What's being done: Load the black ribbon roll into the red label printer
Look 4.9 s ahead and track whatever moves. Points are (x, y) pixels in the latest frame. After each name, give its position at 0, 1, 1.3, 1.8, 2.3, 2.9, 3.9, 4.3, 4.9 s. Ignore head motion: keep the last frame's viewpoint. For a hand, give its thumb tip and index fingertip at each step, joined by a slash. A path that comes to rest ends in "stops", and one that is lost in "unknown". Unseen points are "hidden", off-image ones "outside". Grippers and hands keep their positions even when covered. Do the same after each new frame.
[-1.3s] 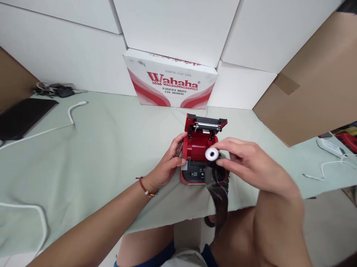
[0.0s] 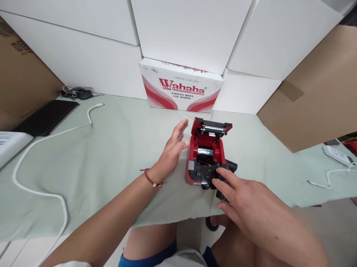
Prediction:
black ribbon roll with narrow white core: (205, 154) (209, 175) (209, 176) (204, 156) (205, 157) (250, 164) hidden hidden (247, 165)
black ribbon roll with wide white core: (231, 167) (231, 167) (231, 167) (231, 167) (231, 167) (231, 167) (205, 151) (204, 153) (204, 153)
left hand: (190, 142)/(189, 120) (192, 161)/(199, 157) (193, 165)/(187, 132) (193, 165)/(189, 133) (192, 166)/(195, 138) stops
right hand: (224, 199)/(212, 184) (222, 202)/(214, 198) (220, 198)/(211, 191) (218, 173)/(210, 174) (212, 156)/(207, 155) (254, 163)/(249, 159) (214, 154)/(207, 151) (213, 153)/(204, 150) (200, 176)/(194, 168)

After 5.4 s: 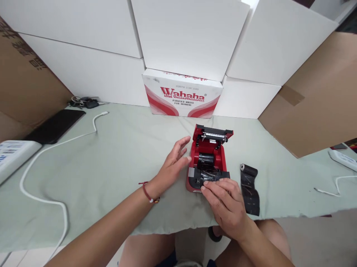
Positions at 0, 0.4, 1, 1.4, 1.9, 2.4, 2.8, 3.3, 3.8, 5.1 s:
black ribbon roll with narrow white core: (249, 172) (249, 172) (249, 172) (249, 172) (249, 172) (249, 172) (248, 171) (248, 171) (233, 184) (206, 161)
black ribbon roll with wide white core: (206, 160) (207, 160) (210, 178) (208, 178) (205, 160) (205, 160) (241, 165) (226, 202) stops
left hand: (191, 156)/(191, 137) (193, 134)/(202, 130) (192, 169)/(200, 162) (194, 173)/(194, 143) (195, 172)/(193, 140) (193, 165)/(195, 142) (187, 158)/(174, 162) (187, 159)/(174, 163) (187, 160)/(175, 163) (182, 139)/(183, 139)
right hand: (214, 195)/(200, 188) (215, 191)/(204, 187) (218, 198)/(204, 192) (218, 197)/(204, 191) (219, 174)/(210, 170) (210, 162)/(206, 159) (240, 171)/(236, 166) (249, 171)/(243, 165) (238, 189)/(223, 179) (229, 211)/(209, 194)

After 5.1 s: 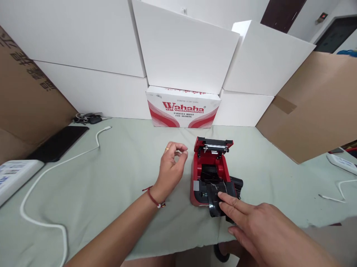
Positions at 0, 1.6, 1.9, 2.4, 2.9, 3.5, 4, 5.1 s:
black ribbon roll with narrow white core: (210, 173) (214, 191) (207, 172) (208, 173) (221, 174) (249, 179) stops
black ribbon roll with wide white core: (237, 184) (237, 184) (237, 184) (237, 184) (237, 184) (237, 184) hidden (209, 171)
left hand: (185, 151)/(186, 152) (196, 186)/(186, 151) (197, 185)/(192, 154) (196, 186)/(197, 159) (196, 186)/(198, 159) (195, 185)/(198, 159) (196, 186)/(197, 158) (194, 180)/(194, 154)
right hand: (237, 225)/(215, 207) (227, 215)/(215, 214) (214, 184)/(208, 189) (217, 173)/(212, 173) (229, 177)/(220, 171) (248, 176)/(242, 169) unknown

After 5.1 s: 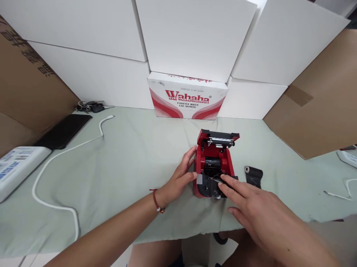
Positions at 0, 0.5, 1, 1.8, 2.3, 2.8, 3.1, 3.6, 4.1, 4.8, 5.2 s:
red and black label printer: (215, 165) (221, 173) (221, 171) (215, 166) (215, 165) (215, 165) (215, 165) (215, 165) (215, 165) (215, 165) (216, 168)
black ribbon roll with narrow white core: (254, 174) (254, 174) (254, 174) (254, 174) (254, 174) (254, 174) (253, 172) (273, 206) (214, 163) (220, 188) (220, 188)
black ribbon roll with wide white core: (213, 164) (214, 166) (215, 167) (217, 167) (211, 166) (262, 179) (244, 221) stops
left hand: (198, 172)/(197, 146) (197, 137)/(204, 130) (200, 174)/(206, 165) (200, 177)/(195, 147) (199, 177)/(199, 149) (178, 173)/(179, 174) (180, 176)/(182, 176) (182, 176)/(184, 177) (183, 175)/(186, 177) (185, 176)/(188, 179) (184, 166)/(190, 151)
right hand: (235, 203)/(216, 186) (238, 227)/(215, 206) unknown

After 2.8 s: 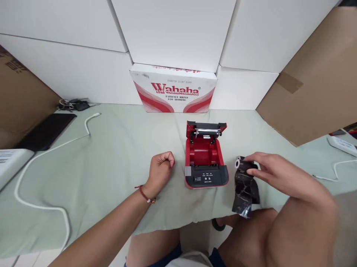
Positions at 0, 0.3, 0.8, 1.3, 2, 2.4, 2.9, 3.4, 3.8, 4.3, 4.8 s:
black ribbon roll with narrow white core: (255, 191) (245, 162) (260, 192) (204, 154) (210, 178) (210, 178) (210, 178) (209, 180) (208, 180) (203, 158) (203, 158)
black ribbon roll with wide white core: (244, 165) (224, 206) stops
left hand: (169, 167)/(171, 168) (172, 169)/(174, 170) (173, 169)/(176, 171) (175, 169)/(178, 171) (177, 170)/(180, 172) (176, 159)/(181, 145) (178, 162)/(193, 158) (186, 171)/(192, 160) (189, 167)/(191, 159) (189, 168)/(185, 141) (190, 168)/(187, 144)
right hand: (246, 168)/(240, 163) (245, 160)/(238, 156) (260, 193)/(245, 187) (208, 157)/(200, 153) (222, 129)/(222, 117) (227, 153)/(218, 148) (225, 166)/(223, 178) (226, 192)/(209, 191) (226, 195)/(217, 204) (223, 190)/(218, 202) (210, 157)/(205, 155)

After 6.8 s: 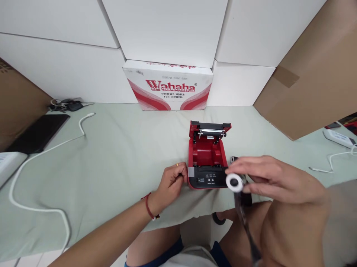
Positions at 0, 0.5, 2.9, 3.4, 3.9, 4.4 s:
black ribbon roll with wide white core: (237, 182) (204, 154) (209, 177) (204, 158) (220, 159) (232, 161)
left hand: (183, 178)/(182, 184) (183, 179)/(186, 184) (187, 172)/(194, 180) (180, 172)/(191, 167) (182, 160)/(170, 169) (184, 162)/(172, 169)
right hand: (243, 185)/(223, 179) (213, 156)/(206, 156) (232, 196)/(222, 196) (211, 151)/(205, 152) (221, 162)/(213, 155) (238, 159)/(227, 155)

